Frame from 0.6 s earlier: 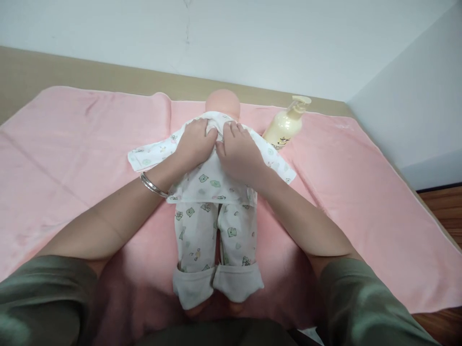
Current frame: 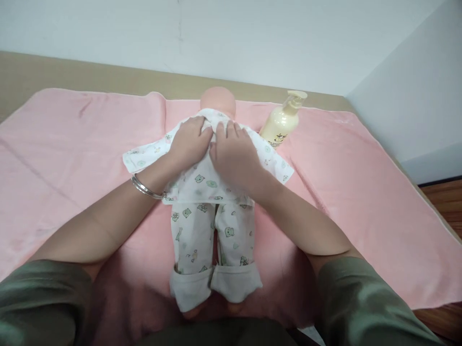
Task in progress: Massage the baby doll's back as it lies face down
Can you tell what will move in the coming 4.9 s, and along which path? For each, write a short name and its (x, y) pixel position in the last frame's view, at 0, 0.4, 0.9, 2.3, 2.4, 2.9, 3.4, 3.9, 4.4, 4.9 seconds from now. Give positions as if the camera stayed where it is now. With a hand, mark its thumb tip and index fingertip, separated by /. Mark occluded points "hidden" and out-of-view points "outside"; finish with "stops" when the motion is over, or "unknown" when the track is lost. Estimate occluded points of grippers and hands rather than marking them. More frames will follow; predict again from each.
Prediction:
left hand: (207, 127)/(210, 134) (212, 133)/(216, 140) (207, 124)/(211, 128) (212, 134)/(213, 136) (211, 132)/(214, 133) (211, 134)/(215, 140) (212, 136)/(211, 146) (210, 130)/(204, 143) (209, 127)/(208, 137) (207, 128)/(205, 136)
right hand: (215, 141)/(220, 122) (223, 130)/(229, 115) (221, 133)/(222, 114) (221, 130)/(222, 115) (222, 130)/(223, 119) (221, 128)/(227, 123) (224, 124)/(222, 127) (221, 130)/(222, 134) (217, 132)/(222, 126) (217, 138)/(223, 141)

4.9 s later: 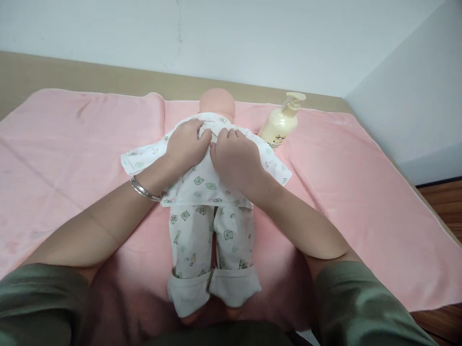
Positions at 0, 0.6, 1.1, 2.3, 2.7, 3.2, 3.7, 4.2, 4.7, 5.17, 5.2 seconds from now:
left hand: (206, 129)/(204, 138) (206, 129)/(205, 136) (205, 129)/(204, 135) (208, 134)/(210, 132) (209, 135)/(214, 128) (208, 133)/(213, 138) (205, 129)/(210, 135) (205, 130)/(213, 132) stops
right hand: (215, 140)/(221, 143) (218, 131)/(223, 117) (216, 129)/(223, 122) (218, 139)/(222, 121) (221, 133)/(223, 118) (218, 136)/(217, 127) (212, 143)/(211, 125) (217, 131)/(212, 112) (214, 136)/(209, 116) (212, 134)/(205, 124) (212, 136)/(205, 126)

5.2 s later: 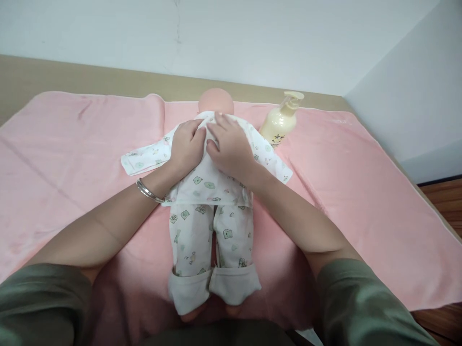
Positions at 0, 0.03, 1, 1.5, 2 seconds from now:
left hand: (202, 128)/(212, 130) (202, 127)/(212, 129) (201, 131)/(209, 124) (210, 123)/(207, 100) unknown
right hand: (211, 134)/(204, 124) (211, 136)/(204, 126) (211, 134)/(204, 119) (264, 81)/(257, 53) (267, 76)/(272, 73)

